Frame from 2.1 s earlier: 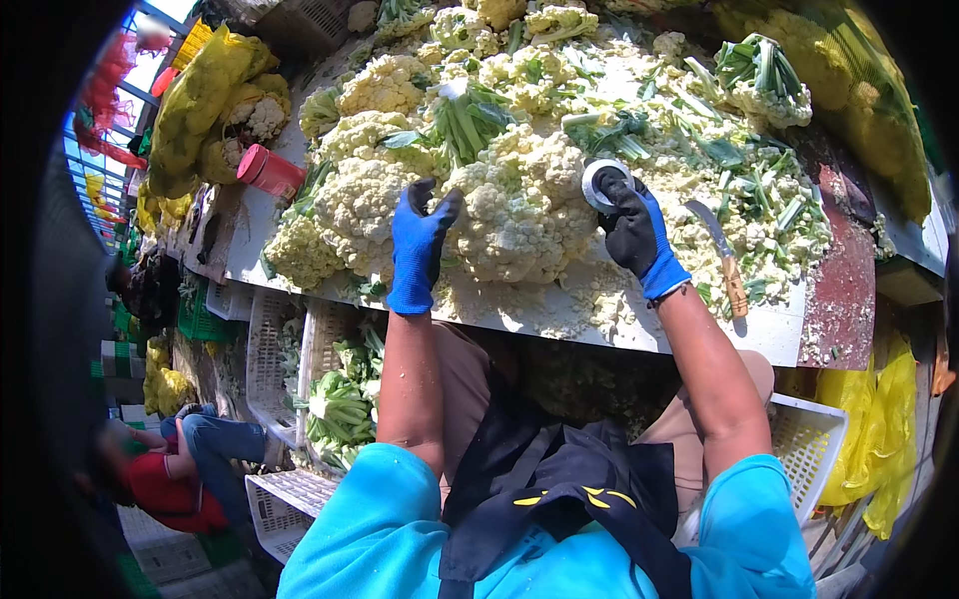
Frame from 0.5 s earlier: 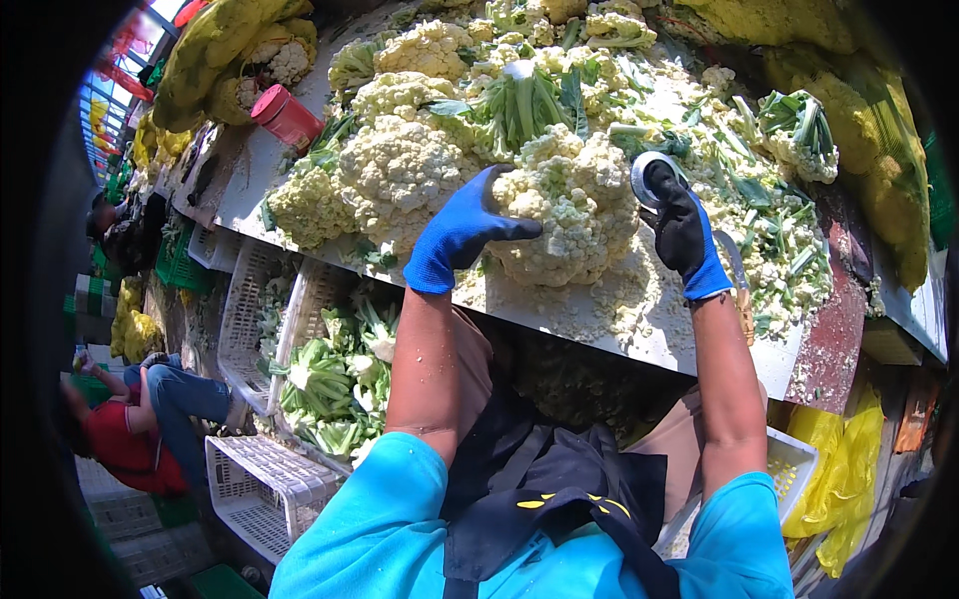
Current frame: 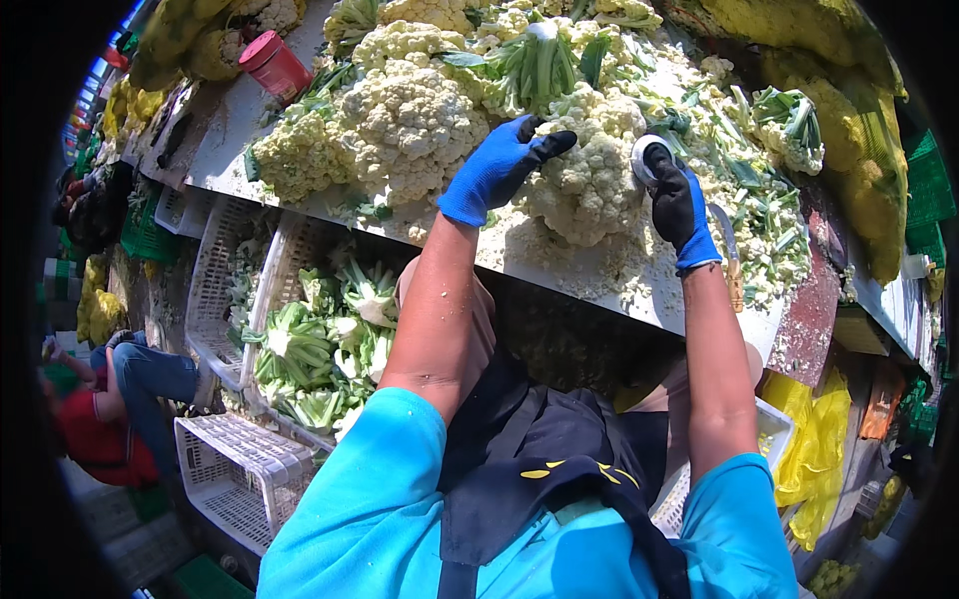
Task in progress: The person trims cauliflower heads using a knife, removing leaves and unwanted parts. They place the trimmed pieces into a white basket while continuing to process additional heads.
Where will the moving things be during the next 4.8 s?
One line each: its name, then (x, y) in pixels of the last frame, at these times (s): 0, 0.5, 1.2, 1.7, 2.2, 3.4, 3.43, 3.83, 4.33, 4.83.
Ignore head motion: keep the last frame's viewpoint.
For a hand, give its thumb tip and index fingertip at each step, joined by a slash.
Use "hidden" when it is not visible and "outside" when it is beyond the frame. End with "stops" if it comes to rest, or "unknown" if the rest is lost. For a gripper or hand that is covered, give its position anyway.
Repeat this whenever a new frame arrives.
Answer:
large cauliflower head: (587, 168) (592, 176) (588, 187) (570, 146) (586, 161) (623, 120) (641, 124) (597, 137) (612, 165) (611, 145)
small round metal cup: (652, 157) (679, 196) (656, 192) (629, 176) (684, 187) (675, 174) (688, 180) (686, 172) (684, 199) (671, 160)
left hand: (563, 142)/(558, 125) (519, 113)/(549, 153) (543, 193)/(551, 178) (532, 171)/(542, 153) (549, 134)/(561, 118) (588, 133)/(569, 80) (600, 138)/(584, 79) (589, 147)/(572, 75) (561, 115)/(544, 51) (573, 139)/(558, 104)
right hand: (653, 164)/(644, 147) (680, 192)/(666, 175) (662, 192)/(648, 176) (635, 182)/(633, 153) (695, 180)/(672, 162) (665, 148)/(652, 142) (672, 152)/(659, 146) (700, 174)/(676, 165) (695, 197)/(676, 189) (674, 170)/(657, 152)

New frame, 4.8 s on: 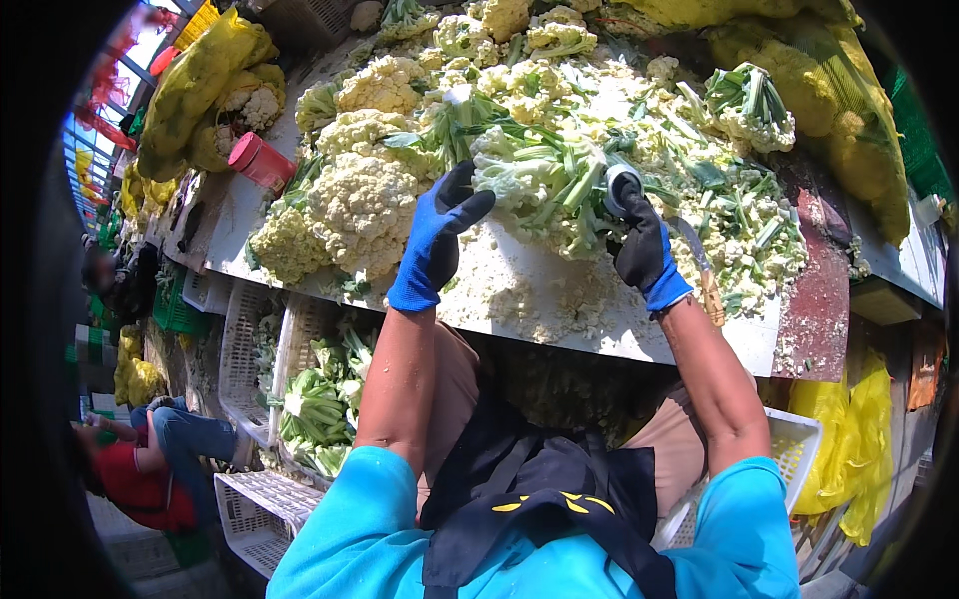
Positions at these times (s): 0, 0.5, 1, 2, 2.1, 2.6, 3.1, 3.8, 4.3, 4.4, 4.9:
large cauliflower head: (547, 187) (540, 178) (525, 188) (565, 186) (569, 186) (561, 187) (603, 196) (597, 188) (589, 194) (587, 194) (558, 182)
small round metal cup: (622, 184) (683, 192) (697, 188) stops
curved knife with wooden handle: (703, 267) (702, 264) (700, 261) (602, 245) (602, 240) (595, 221) (633, 222) (629, 231) (631, 223) (636, 226) (639, 221)
left hand: (498, 194)/(490, 159) (506, 171)/(468, 133) (495, 178)/(468, 142) (567, 189)/(515, 131) (571, 185)/(517, 129) (572, 193)/(520, 134) (605, 201)/(579, 136) (590, 191)/(571, 133) (576, 190)/(564, 129) (573, 191)/(559, 128) (525, 186)/(507, 135)
right hand: (628, 193)/(610, 179) (681, 179)/(675, 191) (698, 278)/(718, 281) (595, 270)/(620, 273) (595, 267)/(619, 271) (595, 243)/(615, 251) (635, 238)/(647, 246) (633, 241)/(640, 248) stops

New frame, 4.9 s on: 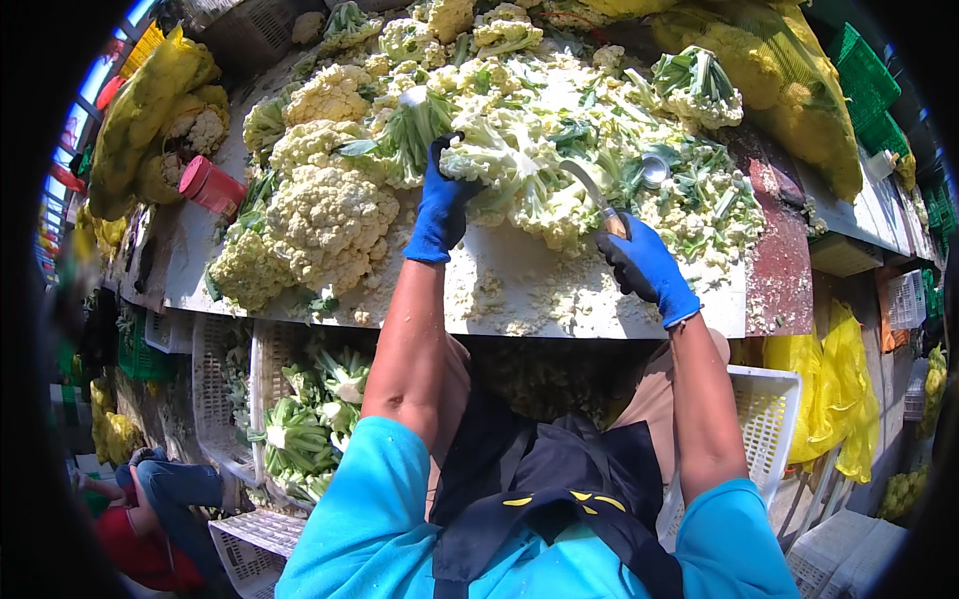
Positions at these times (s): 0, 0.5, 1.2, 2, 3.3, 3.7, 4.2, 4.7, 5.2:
large cauliflower head: (517, 177) (509, 177) (512, 175) (546, 189) (545, 234) stops
curved knife with wooden handle: (601, 205) (625, 182) (609, 204) (676, 172) (588, 196) (575, 194) (587, 192) (634, 177) (639, 191)
leafy cauliflower stalk: hidden hidden hidden (569, 122) (513, 113) (543, 136) (483, 134) (283, 305) hidden
left hand: (483, 185)/(461, 135) (473, 174)/(454, 140) (459, 198)/(412, 167) (556, 102)/(562, 96) (511, 136)/(486, 118) (549, 146)/(507, 141) (471, 130)/(489, 132) (260, 345)/(272, 314) (518, 381)/(517, 375)
right hand: (597, 231)/(606, 234) (607, 202)/(612, 208) (608, 234)/(618, 232) (642, 180)/(645, 195) (577, 219)/(566, 218) (563, 209)/(559, 228) (575, 207)/(572, 228) (614, 196)/(612, 208) (617, 212)/(609, 205)

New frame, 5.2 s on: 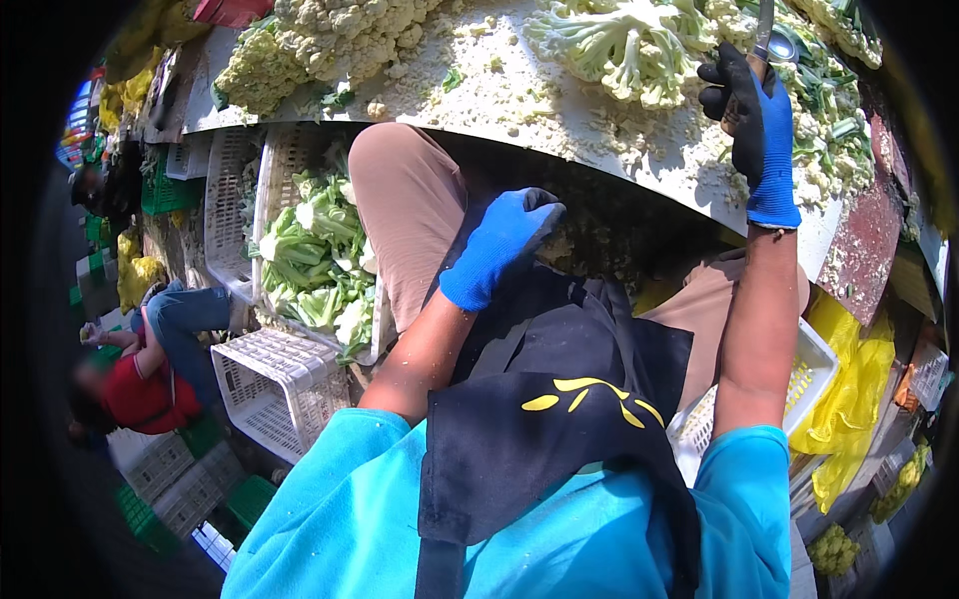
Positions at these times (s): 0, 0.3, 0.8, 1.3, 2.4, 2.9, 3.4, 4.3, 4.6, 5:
curved knife with wooden handle: (760, 48) (766, 117) (762, 56) (786, 278) (767, 430) (733, 439) (767, 443) (746, 397) (744, 396) (736, 414)
cauliflower floret cluster: hidden hidden hidden (701, 246) (757, 376) (727, 374) (767, 361) (763, 363) (761, 359) (744, 371)
left hand: (549, 218)/(551, 211) (559, 254)/(552, 248) (564, 254)/(567, 242) (685, 284)/(730, 257) (763, 387)/(772, 381) (741, 383)/(754, 370) (773, 373)/(781, 380) (765, 384)/(773, 374) (760, 379)/(770, 369) (757, 385)/(756, 385)
right hand: (727, 55)/(717, 50) (798, 65)/(790, 47) (741, 59)/(728, 72) (735, 277)/(739, 258) (752, 403)/(759, 406) (733, 411)/(723, 417) (760, 421)/(759, 416) (738, 400)/(735, 403) (737, 403)/(735, 396) (727, 420)/(727, 418)

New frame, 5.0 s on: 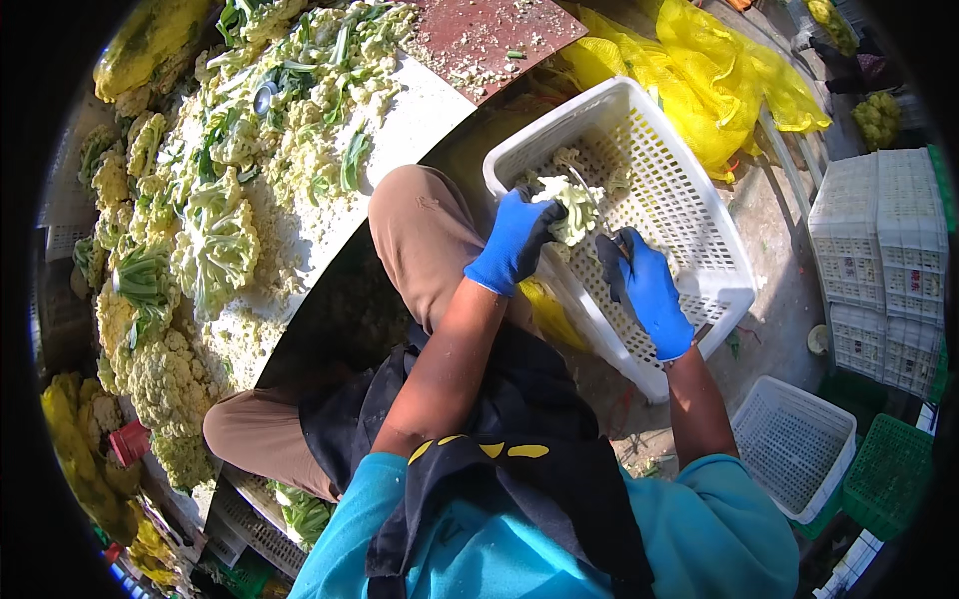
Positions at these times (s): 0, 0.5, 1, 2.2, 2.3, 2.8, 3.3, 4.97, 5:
curved knife with wooden handle: (607, 232) (582, 228) (616, 223) (573, 223) (576, 225) (638, 225) (511, 144) (273, 230) (268, 227)
cauliflower floret cluster: (568, 207) (561, 207) (562, 195) (557, 188) (560, 188) hidden hidden hidden hidden
left hand: (565, 203)/(568, 203) (557, 205)/(558, 194) (557, 206)/(556, 185) (561, 196)/(563, 186) (560, 196)/(560, 189) (586, 196)/(588, 177) (230, 232)/(189, 235) (242, 247)/(189, 246) (241, 247)/(188, 246)
right hand: (603, 249)/(612, 243) (584, 240)/(598, 239) (615, 236)/(624, 235) (565, 237)/(579, 240) (568, 233)/(575, 247) (628, 215)/(614, 218) (484, 160)/(471, 175) (275, 239)/(294, 218) (269, 238)/(289, 213)

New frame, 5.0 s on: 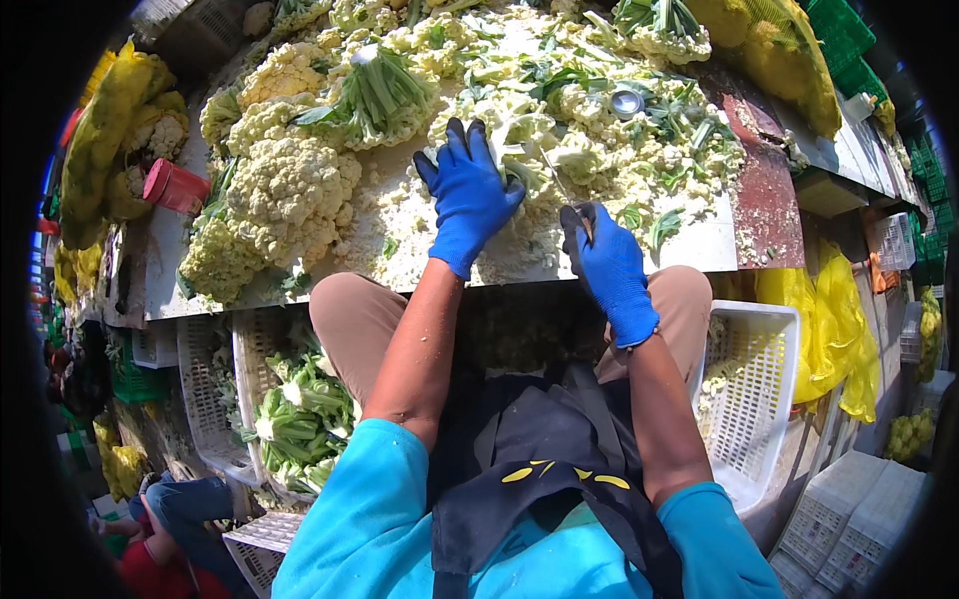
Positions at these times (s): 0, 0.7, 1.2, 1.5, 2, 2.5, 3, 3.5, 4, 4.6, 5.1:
curved knife with wooden handle: (568, 199) (740, 214) (768, 372) (734, 377) (729, 382) (699, 405) (637, 393) (678, 393) (720, 384) (750, 372) (713, 422)
cauliflower floret cluster: (581, 159) (689, 228) (753, 348) (746, 355) (738, 362) (718, 344) (706, 292) (712, 307) (739, 349) (737, 371) (709, 357)
white plastic basket: (737, 401) (737, 401) (737, 401) (737, 401) (737, 401) (737, 401) (719, 407) (711, 398) (738, 403) stops
left hand: (516, 179)/(475, 122) (660, 220)/(637, 146) (739, 360)/(755, 335) (728, 358)/(746, 346) (736, 357)/(737, 346) (711, 319)/(706, 314) (687, 269)/(689, 260) (695, 320)/(701, 295) (722, 365)/(734, 338) (723, 389)/(740, 350) (713, 327)/(715, 348)
right hand: (568, 211)/(590, 209) (711, 246)/(721, 234) (754, 385)/(743, 374) (729, 379)/(726, 375) (719, 391)/(712, 392) (683, 418)/(701, 418) (648, 406)/(650, 401) (657, 408)/(663, 394) (703, 393)/(712, 395) (718, 382)/(732, 364) (694, 419)/(699, 418)

